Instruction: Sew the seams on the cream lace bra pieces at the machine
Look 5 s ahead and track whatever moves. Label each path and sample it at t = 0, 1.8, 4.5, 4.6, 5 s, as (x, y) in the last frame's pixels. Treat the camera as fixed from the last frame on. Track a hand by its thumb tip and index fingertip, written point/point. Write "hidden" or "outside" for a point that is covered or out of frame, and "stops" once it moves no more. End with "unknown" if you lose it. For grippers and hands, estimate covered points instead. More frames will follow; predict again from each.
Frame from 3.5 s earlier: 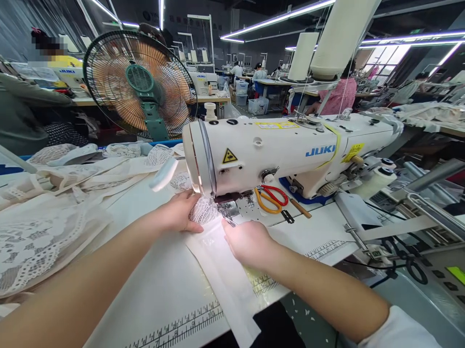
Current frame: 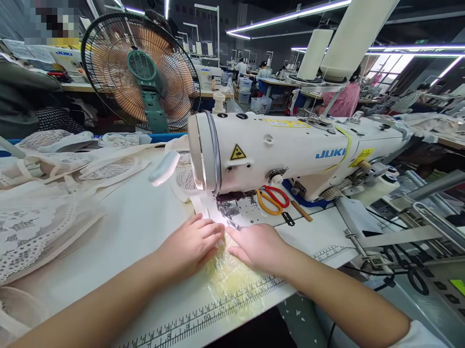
cream lace bra piece: (189, 182) (189, 196) hidden hidden hidden
cream lace bra piece: (31, 246) (31, 246) hidden (224, 289) hidden
left hand: (216, 244)/(224, 241) (171, 221)/(172, 213) unknown

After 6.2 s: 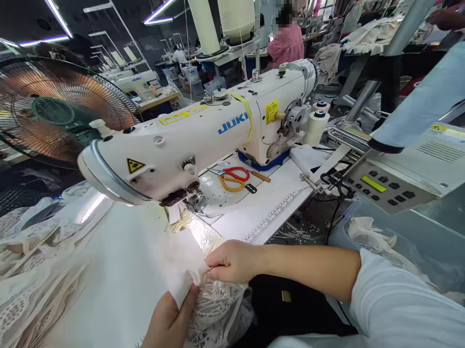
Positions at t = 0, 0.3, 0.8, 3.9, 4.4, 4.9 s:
cream lace bra piece: (211, 300) (212, 306) (238, 331) (223, 285) (215, 284) (198, 276)
left hand: (202, 285)/(203, 293) (205, 277)/(202, 302) (224, 304)/(226, 286) (193, 236)/(192, 222) (188, 234)/(192, 232) (193, 244)/(200, 241)
right hand: (210, 279)/(225, 273) (210, 278)/(222, 276) (236, 274)/(234, 275) (231, 319)/(220, 312) (223, 324)/(212, 318) (210, 293)/(188, 317)

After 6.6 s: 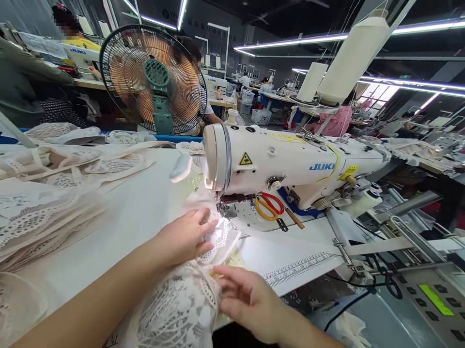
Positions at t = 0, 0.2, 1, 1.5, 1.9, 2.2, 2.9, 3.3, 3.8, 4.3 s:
cream lace bra piece: (196, 271) (193, 272) (189, 277) (189, 270) (187, 264) (183, 260) (180, 258) (190, 251) (195, 254) (197, 253)
left hand: (207, 242)/(217, 224) (203, 242)/(216, 229) (213, 253)/(212, 262) (215, 242)/(217, 249) (208, 235)/(216, 237) (207, 225)/(216, 225) (203, 248)/(210, 245) (196, 210)/(191, 215) (193, 238)/(209, 227) (196, 234)/(201, 232)
right hand: (216, 309)/(203, 272) (243, 254)/(233, 228) (228, 245)/(229, 252) (226, 240)/(223, 244) (225, 240)/(222, 239) (226, 241)/(221, 239) (228, 242)/(219, 236) (215, 275)/(208, 249) (223, 254)/(216, 240) (227, 252)/(219, 234)

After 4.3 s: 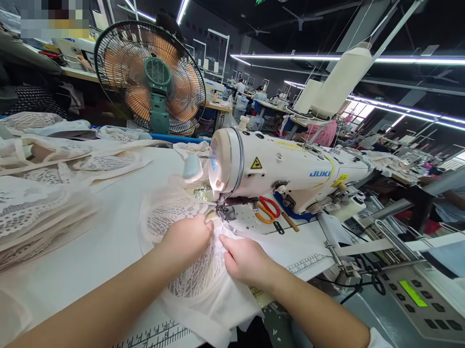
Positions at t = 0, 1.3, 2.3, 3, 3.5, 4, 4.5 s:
cream lace bra piece: (198, 256) (206, 254) (207, 241) (203, 223) (204, 213) (203, 210) (201, 205)
left hand: (197, 236)/(201, 235) (219, 228)/(218, 225) (202, 226)/(200, 228) (188, 233)/(195, 205) (189, 213)/(194, 196) (218, 262)/(213, 229) (211, 244)/(210, 219)
right hand: (228, 254)/(219, 236) (232, 246)/(224, 231) (232, 249)/(229, 251) (233, 243)/(220, 227) (233, 248)/(223, 227) (251, 278)/(242, 277) (250, 273)/(238, 270)

